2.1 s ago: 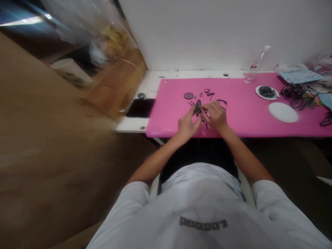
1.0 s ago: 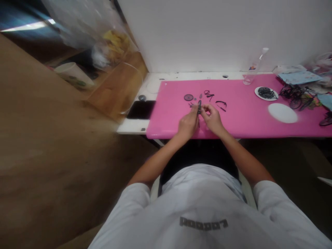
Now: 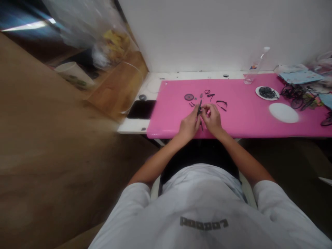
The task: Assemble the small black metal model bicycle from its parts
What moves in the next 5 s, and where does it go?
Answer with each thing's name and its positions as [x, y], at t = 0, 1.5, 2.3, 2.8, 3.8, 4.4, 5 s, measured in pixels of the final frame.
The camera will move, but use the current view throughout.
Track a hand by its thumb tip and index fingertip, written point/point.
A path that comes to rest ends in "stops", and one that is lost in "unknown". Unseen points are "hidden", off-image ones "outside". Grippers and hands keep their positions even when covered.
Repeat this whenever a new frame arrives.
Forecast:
left hand: [199, 116]/[199, 103] [198, 113]/[199, 104] [197, 114]/[199, 105] [198, 115]/[198, 106] [198, 114]/[199, 105] [197, 115]/[200, 108] [197, 114]/[200, 110]

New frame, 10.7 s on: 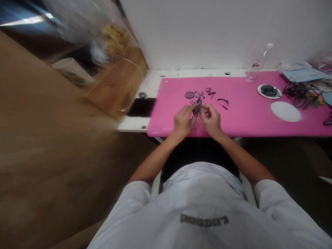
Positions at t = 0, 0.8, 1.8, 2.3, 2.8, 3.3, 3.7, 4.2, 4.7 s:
left hand: [196, 111]/[197, 106] [195, 111]/[197, 106] [199, 111]/[199, 105] [203, 115]/[201, 103] [200, 111]/[200, 104] [201, 110]/[200, 102] [197, 109]/[199, 101] [196, 110]/[198, 101] [199, 110]/[196, 102]

